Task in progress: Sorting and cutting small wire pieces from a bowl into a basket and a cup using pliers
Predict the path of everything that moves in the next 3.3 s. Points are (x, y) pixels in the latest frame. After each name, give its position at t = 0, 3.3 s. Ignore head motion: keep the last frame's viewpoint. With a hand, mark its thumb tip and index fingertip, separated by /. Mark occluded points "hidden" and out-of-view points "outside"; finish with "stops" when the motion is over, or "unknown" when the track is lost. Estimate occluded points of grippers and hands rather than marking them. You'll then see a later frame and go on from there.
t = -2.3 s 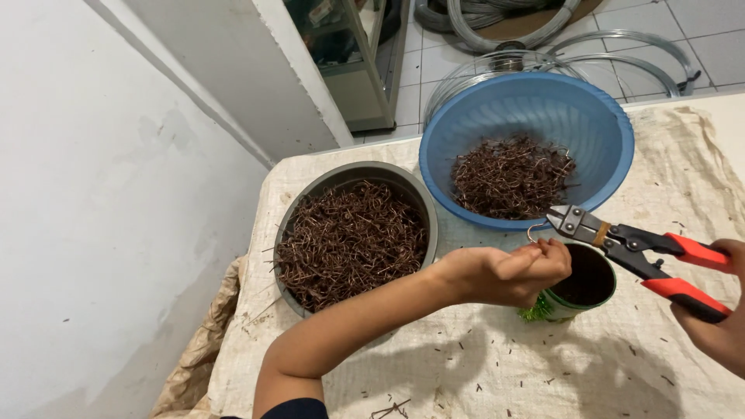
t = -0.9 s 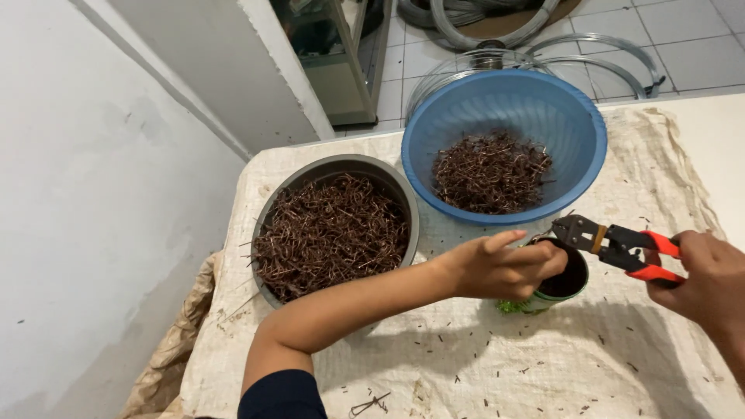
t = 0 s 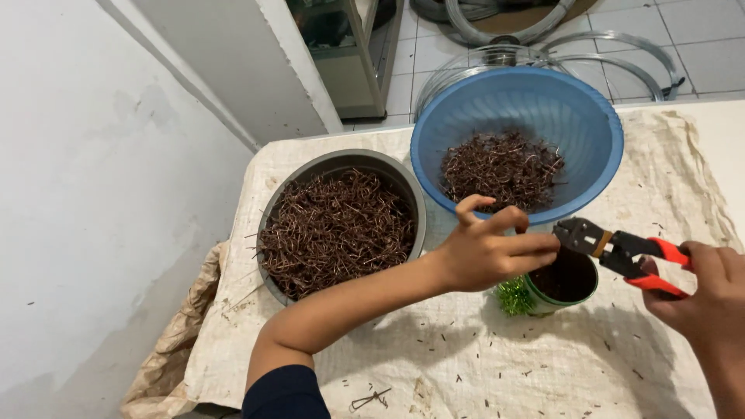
red and black cutting pliers: (620, 251) (634, 263)
small bent wire piece: (552, 234) (516, 227)
left hand: (545, 250)/(554, 259) (521, 255)/(532, 254)
right hand: (655, 262)/(685, 253) (642, 297)/(686, 257)

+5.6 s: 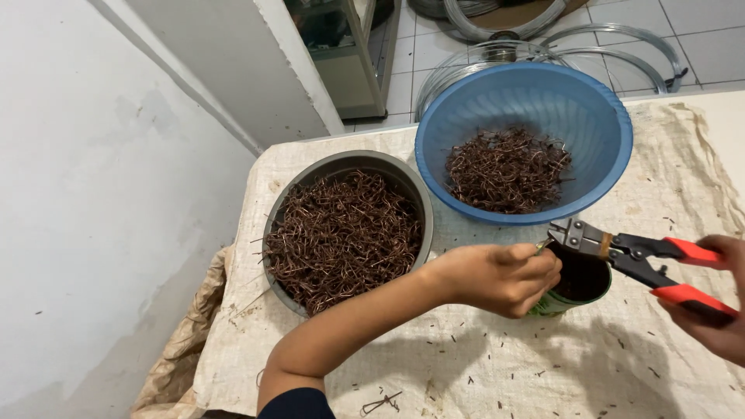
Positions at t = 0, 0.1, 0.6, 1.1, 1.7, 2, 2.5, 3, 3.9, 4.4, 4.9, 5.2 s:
red and black cutting pliers: (631, 256) (622, 250) (621, 244) (626, 232) (638, 253) (620, 247) (636, 266) (634, 269) (639, 253) (634, 235) (632, 217) (637, 216)
small bent wire piece: (545, 242) (544, 241) (551, 237) (576, 218) (588, 227) (569, 219) (563, 210) (576, 217) (581, 218) (582, 202) (581, 187) (583, 190)
left hand: (554, 266)/(530, 270) (559, 269)/(533, 272) (558, 263)/(551, 263) (572, 238)/(577, 240) (579, 254)/(584, 263) (565, 248)/(567, 264) (565, 237)/(565, 245) (574, 241)/(573, 253) (586, 245)/(591, 250) (590, 232)/(592, 231) (576, 218)/(591, 221) (580, 216)/(587, 226)
right hand: (665, 295)/(703, 231) (665, 291)/(691, 236) (666, 273)/(688, 243) (652, 260)/(680, 258) (647, 269)/(678, 246) (623, 275)/(655, 233) (629, 313)/(649, 257) (623, 320)/(645, 264) (656, 298)/(672, 244) (650, 276)/(662, 219) (649, 249)/(660, 207) (655, 235)/(666, 211)

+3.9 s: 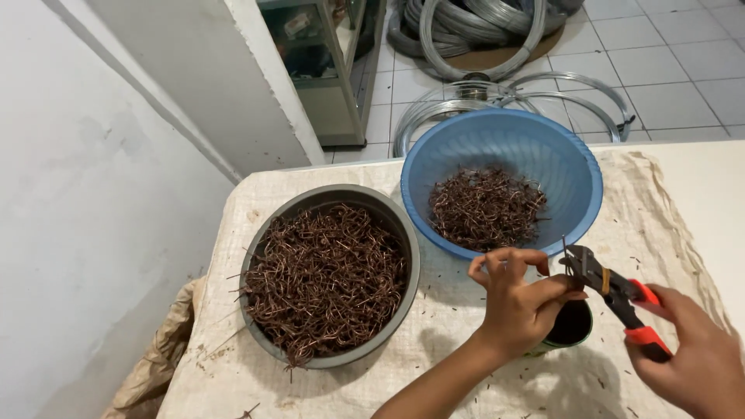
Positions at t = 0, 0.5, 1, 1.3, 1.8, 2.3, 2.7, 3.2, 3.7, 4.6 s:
red and black cutting pliers: (617, 292) (612, 275) (608, 256) (612, 255) (619, 260) (660, 278) (667, 292) (653, 290) (640, 284) (625, 283)
small bent wire piece: (567, 261) (568, 245) (567, 231) (568, 234) (573, 251) (546, 242) hidden hidden hidden hidden
left hand: (573, 288)/(577, 293) (577, 275)/(578, 274) (562, 260)/(577, 264) (567, 260)/(573, 268) (566, 274)/(571, 276) (528, 246)/(532, 245) (502, 223)/(489, 210) (370, 242)/(358, 226) (361, 264)/(352, 240) (347, 254)/(354, 256)
right hand: (635, 336)/(646, 284) (629, 315)/(637, 261) (625, 287)/(633, 248) (630, 274)/(638, 251) (641, 266)/(652, 260) (668, 293)/(704, 267) (627, 306)/(661, 309) (617, 310)/(657, 303) (614, 311)/(653, 293) (610, 314)/(647, 292)

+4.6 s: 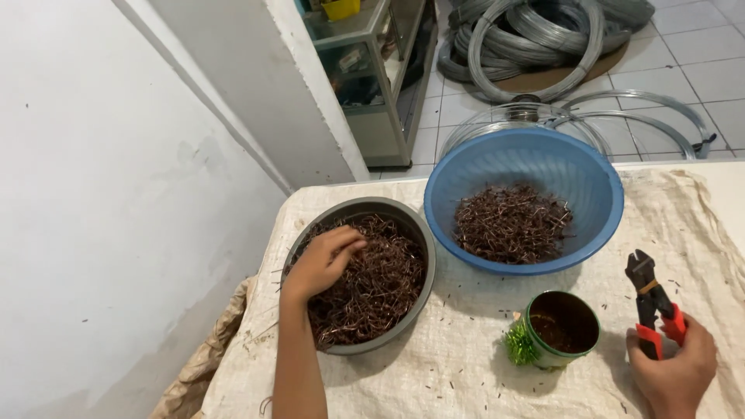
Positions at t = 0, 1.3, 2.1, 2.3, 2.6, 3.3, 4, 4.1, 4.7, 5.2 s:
red and black cutting pliers: (653, 303) (653, 304) (652, 302) (654, 309) (621, 287) (607, 293) (614, 299) (615, 297) (615, 292) (672, 307)
small bent wire piece: hidden (418, 251) (504, 247) (519, 254) (532, 257) (545, 270) (545, 268) (547, 269) (546, 273) (526, 259)
left hand: (360, 247)/(368, 251) (417, 264)/(424, 261) (496, 250)/(503, 251) (509, 255)/(514, 255) (522, 266)/(526, 271) (530, 279)/(538, 282) (531, 281)/(541, 284) (529, 281)/(542, 284) (531, 279)/(540, 284) (520, 267)/(521, 261)
right hand: (636, 335)/(678, 313) (635, 334)/(675, 312) (635, 332)/(675, 311) (631, 330)/(675, 308) (613, 314)/(646, 280) (611, 328)/(622, 281) (629, 332)/(640, 294) (630, 330)/(642, 296) (636, 307)/(652, 321) (630, 317)/(655, 309)

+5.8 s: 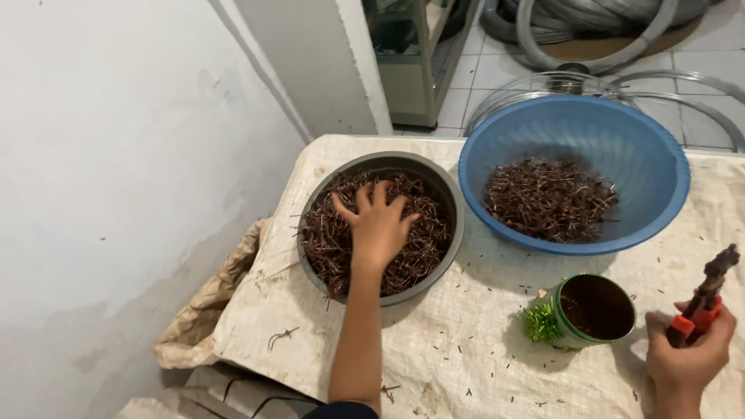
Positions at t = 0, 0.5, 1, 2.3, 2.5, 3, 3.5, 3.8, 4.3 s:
red and black cutting pliers: (704, 299) (695, 291) (693, 294) (676, 287) (677, 282) (668, 281) (651, 286) (639, 283) (649, 282)
small bent wire piece: hidden hidden (414, 211) (553, 194) (565, 195) (561, 205) (586, 230) (589, 237) (595, 243)
left hand: (422, 217)/(412, 208) (421, 224)/(416, 208) (417, 208)/(412, 202) (546, 197)/(545, 185) (557, 199)/(555, 186) (560, 204)/(554, 196) (588, 214)/(581, 210) (597, 219)/(589, 215) (603, 227)/(594, 220)
right hand: (660, 313)/(702, 299) (647, 308)/(692, 294) (648, 310)/(691, 295) (642, 311)/(696, 291) (644, 308)/(697, 288) (641, 310)/(691, 284) (632, 313)/(676, 282) (621, 306)/(667, 275) (650, 315)/(695, 269)

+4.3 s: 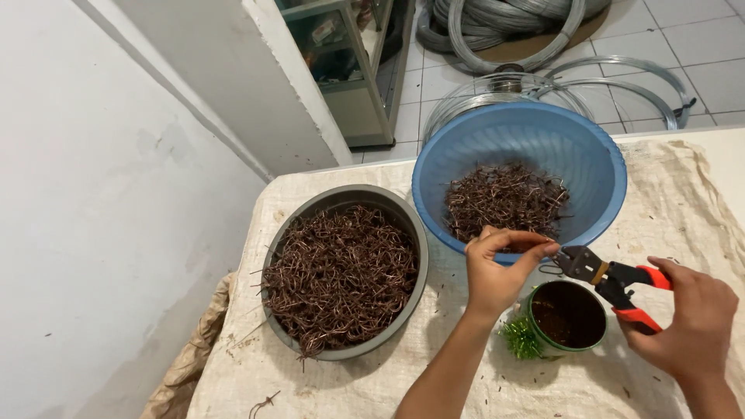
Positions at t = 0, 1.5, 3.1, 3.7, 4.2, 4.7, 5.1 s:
red and black cutting pliers: (615, 282) (614, 263) (701, 299) (676, 320) (676, 315) (671, 295) (638, 290)
small bent wire piece: hidden hidden hidden hidden (328, 221) (447, 235) (545, 261)
left hand: (556, 247)/(546, 241) (538, 241)/(530, 242) (492, 184)/(484, 160) (352, 229)/(341, 232) (318, 218)/(324, 225) (443, 235)/(433, 223) (532, 252)/(531, 245)
right hand: (623, 315)/(654, 263) (662, 268)/(675, 235) (659, 302)/(683, 305) (653, 296)/(666, 318) (652, 295)/(664, 315) (641, 308)/(672, 305) (651, 323)/(673, 282)

